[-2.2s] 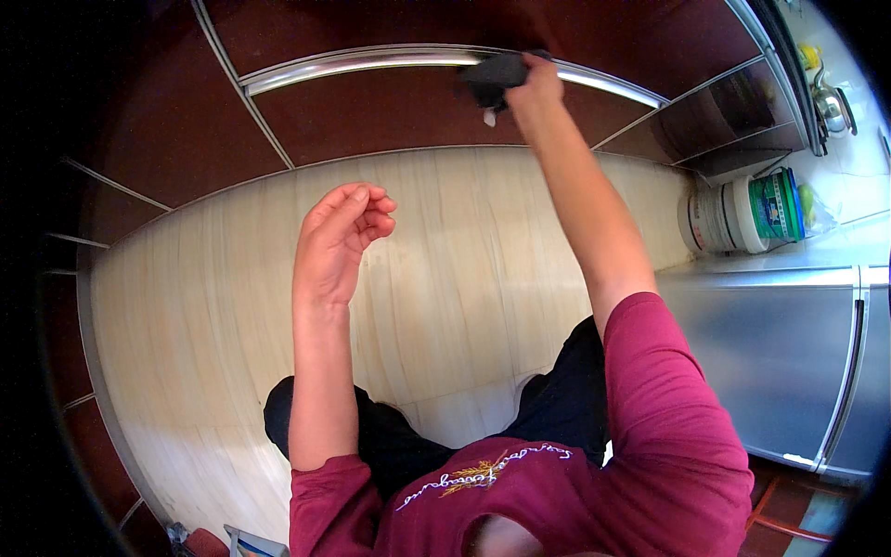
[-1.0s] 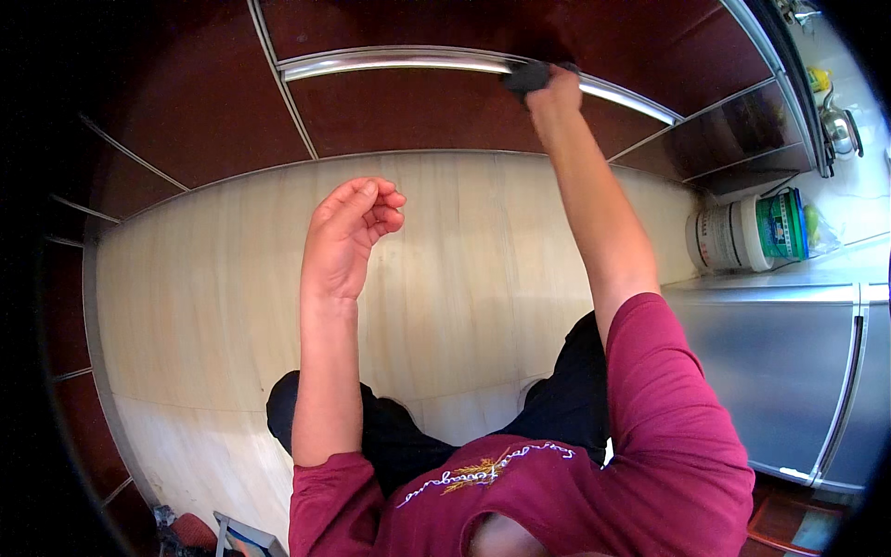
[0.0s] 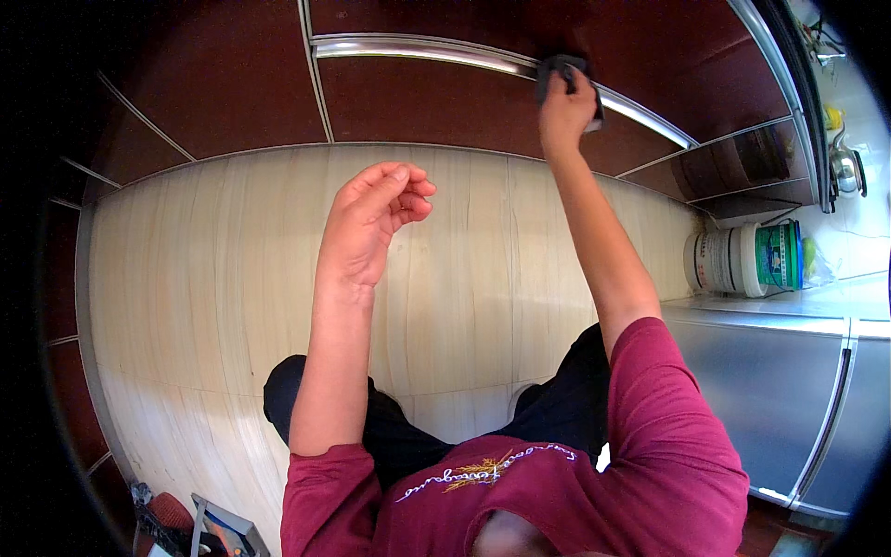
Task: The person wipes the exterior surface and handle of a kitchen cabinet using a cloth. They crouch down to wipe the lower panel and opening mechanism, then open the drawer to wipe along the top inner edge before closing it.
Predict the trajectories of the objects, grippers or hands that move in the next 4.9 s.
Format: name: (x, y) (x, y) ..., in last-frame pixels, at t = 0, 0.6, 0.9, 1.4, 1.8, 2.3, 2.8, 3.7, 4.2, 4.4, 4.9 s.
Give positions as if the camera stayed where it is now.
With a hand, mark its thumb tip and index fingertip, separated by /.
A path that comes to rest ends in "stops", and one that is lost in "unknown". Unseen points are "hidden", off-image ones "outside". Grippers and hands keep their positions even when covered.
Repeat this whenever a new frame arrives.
dark grey cloth: (564, 81) (563, 78) (462, 66) (427, 67) (483, 70) (497, 92) (434, 83) (550, 93) (541, 113) (585, 111) (589, 169)
left hand: (399, 169)/(418, 175) (392, 168)/(411, 173) (390, 169)/(410, 172) (374, 165)/(394, 165) (365, 166)/(382, 166) (359, 161)/(371, 156) (347, 166)/(359, 162) (315, 187)/(324, 183) (313, 191)/(322, 185) (311, 193)/(320, 188) (393, 156)/(403, 141)
right hand: (552, 74)/(563, 65) (551, 87)/(544, 66) (484, 75)/(456, 52) (458, 75)/(429, 52) (491, 85)/(465, 58) (514, 99)/(493, 70) (460, 85)/(427, 61) (541, 95)/(543, 78) (568, 104)/(578, 94) (593, 102)/(606, 101) (651, 151)/(638, 133)

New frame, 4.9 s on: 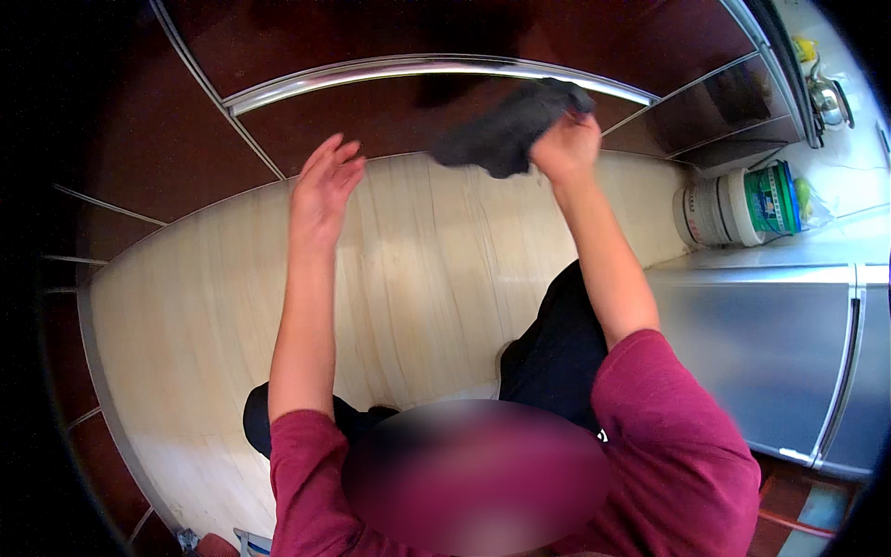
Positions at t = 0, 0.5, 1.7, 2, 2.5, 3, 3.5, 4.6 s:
dark grey cloth: (512, 128) (602, 133) (619, 158) (638, 181) (630, 161) (624, 166) (637, 175) (498, 105)
dark red drawer with silver handle: (434, 109) (459, 104) (457, 101) (456, 97) (459, 106) (457, 101) (464, 99) (458, 102)
left hand: (328, 153)/(339, 139) (377, 87)/(386, 80) (405, 60)/(404, 60) (408, 68)/(403, 61) (394, 83)/(406, 76) (399, 73)/(400, 67) (397, 77)/(398, 68) (359, 79)/(370, 70)
right hand: (575, 98)/(554, 83) (656, 121)/(644, 105) (667, 149)/(657, 138) (690, 177)/(679, 157) (686, 162)/(668, 135) (671, 159)/(654, 138) (685, 168)/(670, 147) (530, 76)/(519, 67)

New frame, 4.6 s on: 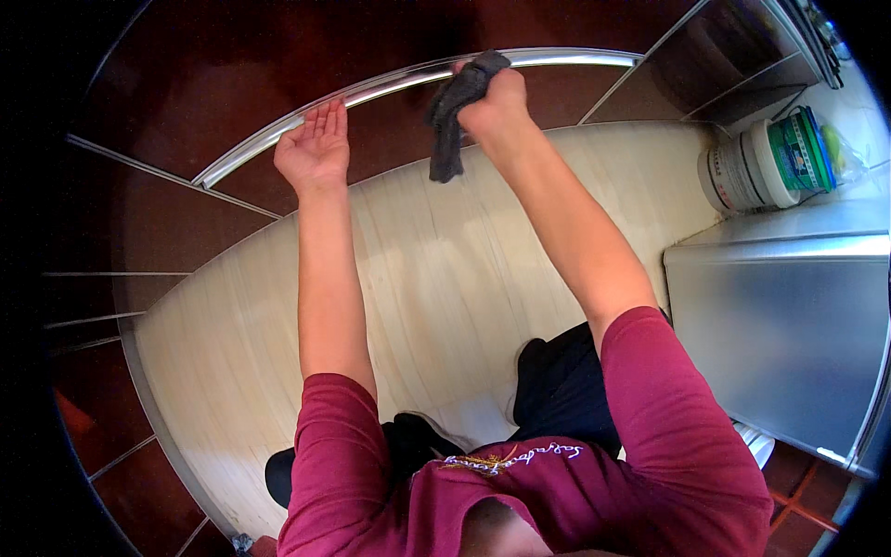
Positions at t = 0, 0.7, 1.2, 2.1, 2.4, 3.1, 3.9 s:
dark grey cloth: (458, 106) (464, 111) (467, 119) (496, 56) (476, 80) (459, 132) (577, 115)
dark red drawer with silver handle: (415, 114) (409, 122) (395, 121) (405, 140) (397, 133) (406, 142) (435, 138)
left hand: (300, 124)/(313, 109) (307, 132)/(320, 110) (333, 112)/(329, 87) (364, 141)/(360, 119) (361, 145)/(356, 114) (303, 159)/(287, 143) (300, 156)/(284, 140)
right hand: (487, 64)/(469, 58) (489, 69)/(478, 66) (495, 79)/(479, 71) outside (520, 1)/outside (499, 103)/(490, 88) (585, 111)/(575, 79)

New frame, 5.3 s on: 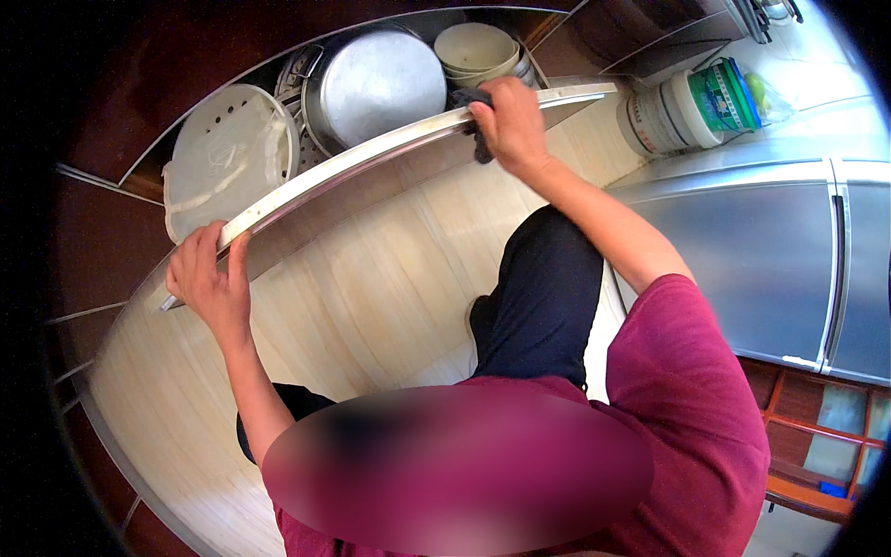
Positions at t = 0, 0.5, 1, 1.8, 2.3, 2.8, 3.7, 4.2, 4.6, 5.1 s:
dark grey cloth: (477, 118) (571, 105) (502, 119) (559, 85) (563, 86) (572, 85) (594, 86) (598, 83) (600, 85) (592, 84)
dark red drawer with silver handle: (379, 170) (388, 169) (380, 168) (388, 162) (389, 164) (389, 165) (395, 162) (391, 163) stops
right hand: (467, 111)/(480, 94) (576, 70)/(586, 74) (510, 83)/(522, 83) (552, 79)/(568, 76) (563, 83)/(575, 79) (571, 83)/(584, 77) (602, 99)/(597, 76) (609, 95)/(610, 75) (606, 93)/(604, 72) (602, 96)/(599, 74)

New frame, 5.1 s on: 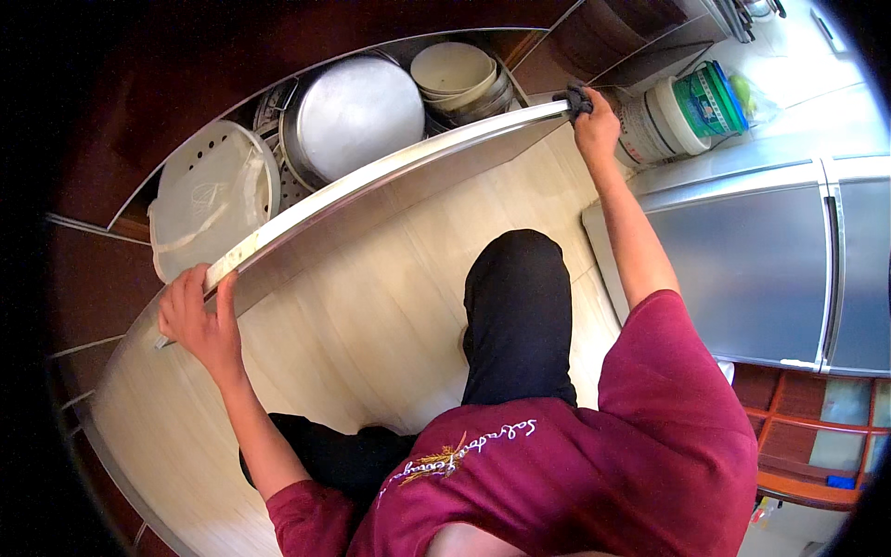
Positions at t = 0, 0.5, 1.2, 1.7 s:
dark grey cloth: (574, 102) (469, 137) (438, 148) (264, 302)
dark red drawer with silver handle: (368, 194) (360, 198) (350, 230) (350, 230)
left hand: (227, 275)/(202, 267) (226, 276)/(201, 265) (177, 303)/(157, 293) (186, 353)/(182, 337)
right hand: (584, 114)/(580, 91) (473, 135)/(468, 113) (432, 150)/(423, 126) (304, 291)/(258, 292)

